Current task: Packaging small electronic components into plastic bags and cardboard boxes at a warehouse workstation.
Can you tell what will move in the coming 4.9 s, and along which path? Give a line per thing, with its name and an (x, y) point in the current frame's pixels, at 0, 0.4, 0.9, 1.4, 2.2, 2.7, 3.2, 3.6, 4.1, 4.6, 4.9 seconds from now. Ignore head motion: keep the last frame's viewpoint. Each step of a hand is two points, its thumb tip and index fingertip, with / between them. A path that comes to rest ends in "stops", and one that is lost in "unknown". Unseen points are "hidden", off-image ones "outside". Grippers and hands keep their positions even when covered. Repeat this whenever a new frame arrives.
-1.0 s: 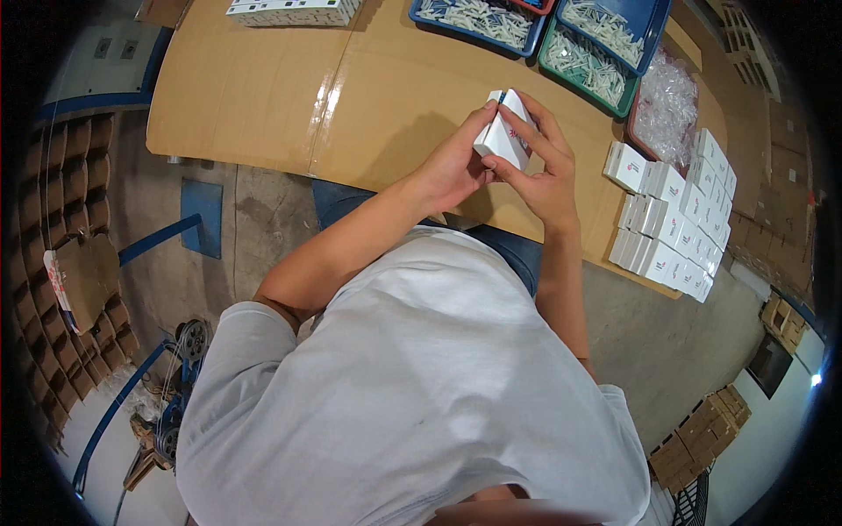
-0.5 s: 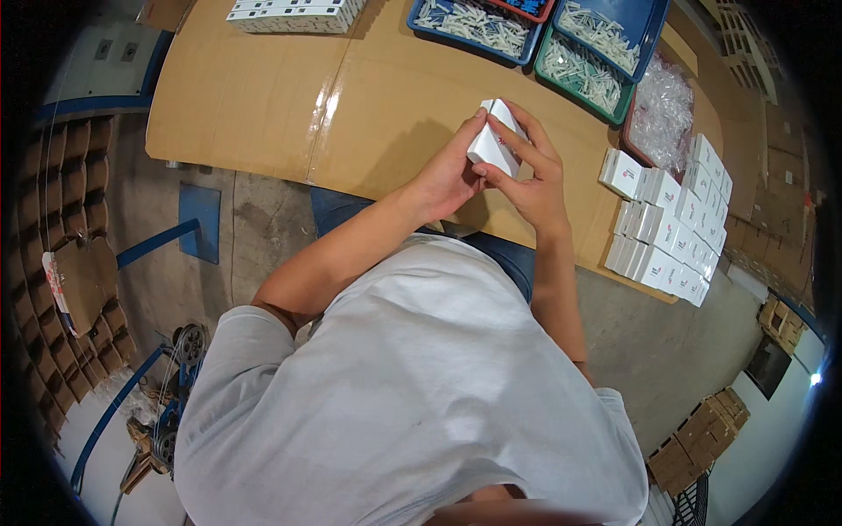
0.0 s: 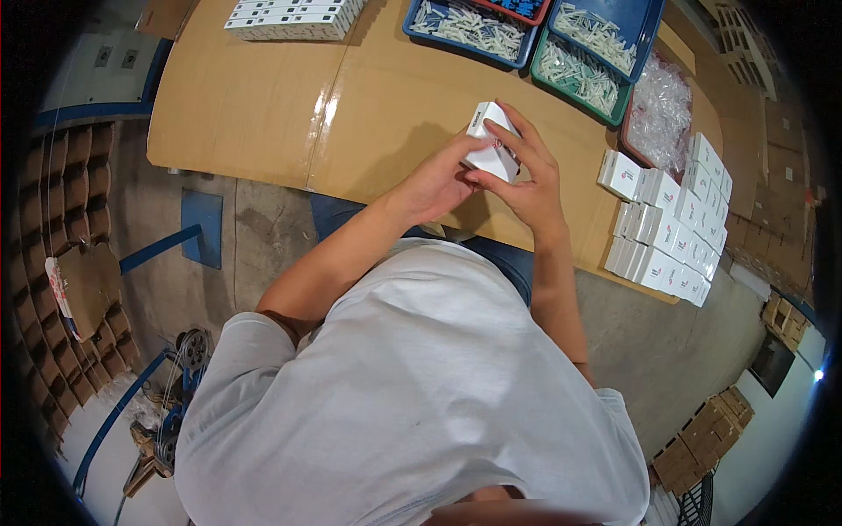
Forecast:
white plastic terminal box with logo: (492, 141) (481, 113) (485, 123) (478, 142) (487, 127) (489, 129) (488, 128) (487, 129) (462, 104) (477, 142) (484, 147)
left hand: (475, 127)/(500, 129) (468, 126)/(484, 105) (466, 144)/(474, 108) (474, 170)/(480, 146) (450, 120)/(486, 124) (451, 120)/(488, 124) (450, 119)/(486, 126) (449, 119)/(483, 124) (459, 115)/(469, 99) (482, 171)/(481, 135) (491, 178)/(497, 143)
right hand: (470, 176)/(486, 124) (488, 161)/(529, 107) (474, 164)/(478, 149) (468, 182)/(487, 162) (461, 166)/(531, 86) (463, 165)/(527, 90) (463, 164)/(526, 90) (462, 166)/(528, 88) (474, 159)/(515, 111) (490, 176)/(501, 149) (491, 181)/(507, 143)

